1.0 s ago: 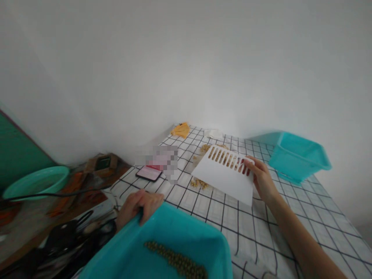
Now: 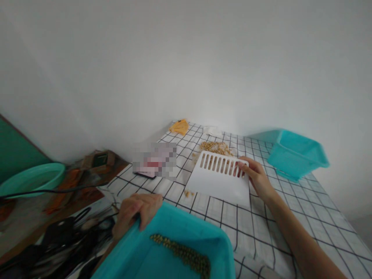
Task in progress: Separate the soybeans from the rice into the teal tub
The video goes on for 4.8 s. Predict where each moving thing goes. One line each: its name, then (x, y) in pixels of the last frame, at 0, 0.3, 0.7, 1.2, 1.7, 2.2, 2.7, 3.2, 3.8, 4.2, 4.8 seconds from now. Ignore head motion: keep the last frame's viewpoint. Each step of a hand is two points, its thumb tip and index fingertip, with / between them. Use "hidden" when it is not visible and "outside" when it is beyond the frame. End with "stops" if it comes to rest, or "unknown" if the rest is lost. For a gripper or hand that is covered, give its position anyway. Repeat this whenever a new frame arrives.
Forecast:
white slotted plastic scraper: (220, 178) (219, 182) (211, 198) (213, 189) (211, 192) (210, 197) (209, 192) (215, 182) (215, 175) (214, 177) (223, 166)
left hand: (138, 204)/(139, 233) (141, 199)/(141, 231) (141, 199)/(142, 232) (141, 199)/(142, 231) (141, 198)/(141, 232) stops
right hand: (237, 163)/(236, 170) (234, 166)/(234, 175) (225, 181)/(228, 190) (232, 176)/(229, 180) (226, 178)/(227, 185) (226, 181)/(227, 188) (226, 178)/(228, 185) (235, 170)/(233, 175) (232, 166)/(231, 172) (230, 166)/(230, 173) (240, 159)/(239, 164)

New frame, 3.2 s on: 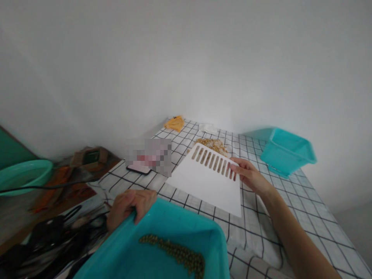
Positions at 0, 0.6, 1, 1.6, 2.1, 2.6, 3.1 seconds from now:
white slotted plastic scraper: (209, 177) (210, 171) (208, 173) (217, 163) (214, 166) (210, 167) (208, 167)
teal tub with soybeans: (162, 245) (162, 244) (161, 244) (161, 244) (162, 239) (162, 238) (163, 235)
right hand: (229, 166)/(227, 171) (226, 162)/(225, 168) (224, 162)/(224, 169) (234, 155)/(233, 160) (230, 156)/(228, 161) (228, 157)/(226, 163) (227, 157)/(225, 164)

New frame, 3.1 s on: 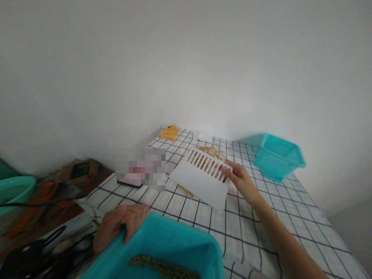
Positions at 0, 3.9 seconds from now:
white slotted plastic scraper: (202, 177) (196, 188)
right hand: (220, 166)/(219, 173) (210, 171)/(211, 180)

